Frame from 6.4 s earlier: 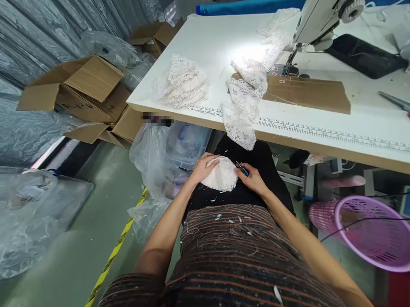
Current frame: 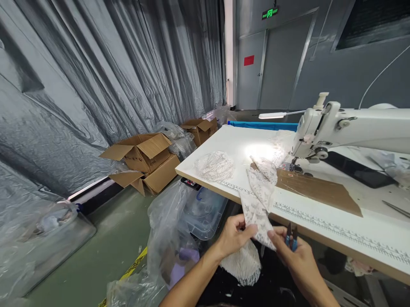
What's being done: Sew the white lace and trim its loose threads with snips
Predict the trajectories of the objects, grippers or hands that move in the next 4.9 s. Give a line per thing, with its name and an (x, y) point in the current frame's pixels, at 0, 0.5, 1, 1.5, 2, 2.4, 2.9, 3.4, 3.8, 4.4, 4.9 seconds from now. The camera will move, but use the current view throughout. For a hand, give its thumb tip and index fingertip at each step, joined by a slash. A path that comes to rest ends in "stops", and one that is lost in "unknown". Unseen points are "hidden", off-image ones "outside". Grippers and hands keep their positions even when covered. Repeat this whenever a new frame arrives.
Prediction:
blue-handled thread snips: (291, 238) (290, 251) (289, 266) (287, 282) (282, 274) (262, 250) (259, 249) (284, 236) (278, 278) (262, 245) (259, 247)
long chain of sewn white lace: (261, 188) (263, 185) (265, 183) (267, 180) (265, 178) (265, 175) (264, 175) (265, 173) (264, 178) stops
left hand: (260, 231)/(258, 237) (240, 225)/(240, 223) (231, 158)/(231, 157) (260, 241)/(257, 249) (264, 257)/(261, 258) (258, 254)/(259, 255) (256, 250)/(255, 255) (255, 248)/(255, 254) (256, 247)/(262, 233) (257, 250)/(255, 252) (257, 249)/(253, 253)

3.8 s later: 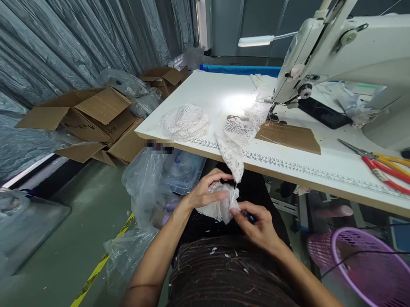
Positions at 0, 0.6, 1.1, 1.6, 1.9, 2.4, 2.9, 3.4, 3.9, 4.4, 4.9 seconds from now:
blue-handled thread snips: (247, 216) (235, 193) (232, 195) (243, 201) (249, 198) (240, 193) (241, 206) (261, 170) (221, 103) (207, 102) (212, 113)
bundle of white lace pieces: (217, 205) (220, 207) (219, 207) (223, 208) (220, 201) (229, 209) (228, 214) (214, 201) stops
left hand: (229, 197)/(235, 184) (230, 199)/(229, 200) (230, 198)/(227, 202) (228, 201)/(228, 192) (214, 200)/(216, 191) (233, 207)/(236, 185) (225, 224)/(230, 194) (194, 153)/(194, 144) (198, 133)/(194, 116) (200, 137)/(198, 124) (196, 132)/(199, 122)
right hand: (232, 213)/(231, 219) (238, 190)/(233, 204) (233, 194)/(234, 208) (230, 204)/(232, 206) (238, 201)/(238, 203) (235, 197)/(229, 201) (230, 210)/(226, 212) (244, 173)/(242, 179) (212, 106)/(211, 113) (202, 105)/(206, 115) (212, 108)/(214, 126)

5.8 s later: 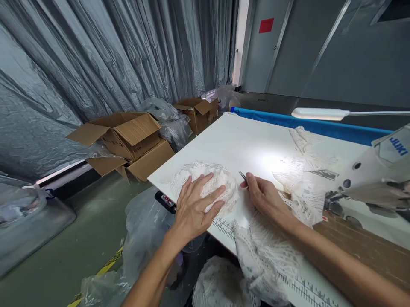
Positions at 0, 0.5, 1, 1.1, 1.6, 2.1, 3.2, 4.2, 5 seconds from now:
blue-handled thread snips: (244, 177) outside outside outside outside outside outside outside outside
bundle of white lace pieces: (223, 284) (223, 284) (223, 284) (223, 284) (223, 284) (228, 297) (235, 294) outside (233, 303)
long chain of sewn white lace: (281, 232) (281, 232) (278, 213) (278, 216) (300, 255) (304, 238) (308, 234) (300, 253) (302, 239)
left hand: (219, 203)/(225, 189) (253, 305)/(251, 263) outside/(263, 304) outside outside outside outside outside outside
right hand: (246, 173)/(242, 190) outside outside/(268, 299) outside outside outside outside outside outside

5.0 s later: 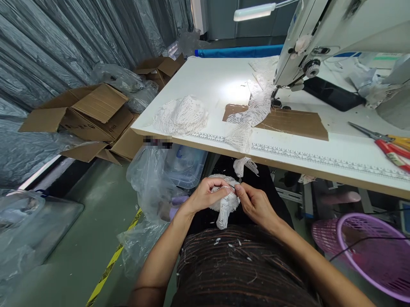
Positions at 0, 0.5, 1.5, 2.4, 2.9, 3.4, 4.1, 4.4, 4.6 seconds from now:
blue-handled thread snips: (240, 182) (249, 193) (238, 197) (257, 199) (236, 184) (238, 197) (252, 168) (248, 206) (247, 215)
bundle of white lace pieces: (225, 198) (226, 197) (225, 199) (235, 205) (227, 200) (218, 201) (231, 196) (231, 196) (221, 219)
long chain of sewn white lace: (247, 121) (247, 121) (247, 121) (247, 121) (247, 121) (247, 121) (248, 119) (245, 137) (246, 138)
left hand: (233, 191)/(231, 197) (231, 192)/(232, 191) (239, 202)/(233, 207) (226, 203)/(230, 186) (230, 203)/(232, 180) (224, 204)/(224, 186) (238, 185)/(241, 185) (226, 187)/(233, 183) (230, 201)/(226, 201)
right hand: (235, 190)/(240, 203) (236, 196)/(236, 200) (239, 198)/(246, 210) (247, 203)/(248, 208) (234, 190)/(225, 194) (228, 197)/(226, 197) (239, 167)/(241, 175) (230, 204)/(228, 211) (230, 214)/(227, 220)

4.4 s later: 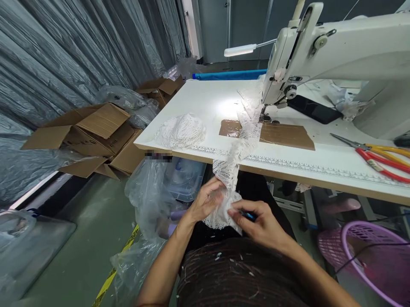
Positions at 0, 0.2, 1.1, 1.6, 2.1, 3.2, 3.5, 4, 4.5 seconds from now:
blue-handled thread snips: (247, 215) (247, 224) (235, 202) (256, 193) (254, 186) (238, 196) (238, 199) (238, 202) (246, 201)
bundle of white lace pieces: (220, 213) (222, 230) (221, 208) (223, 208) (220, 207) (222, 211) stops
long chain of sewn white lace: (240, 149) (241, 150) (250, 138) (250, 138) (250, 138) (249, 145) (247, 135) stops
left hand: (225, 197)/(232, 193) (230, 210)/(226, 211) (230, 203)/(228, 206) (230, 201)/(228, 205) (224, 188)/(224, 183) (233, 206)/(233, 206) (231, 204)/(232, 207) (231, 201)/(230, 205) (236, 209)/(234, 214)
right hand: (230, 213)/(228, 221) (230, 224)/(228, 231) (233, 201)/(233, 212) (243, 190)/(247, 186) (241, 186)/(243, 181) (242, 198)/(237, 211) (237, 196)/(235, 207) (239, 204)/(236, 212) (233, 201)/(234, 209)

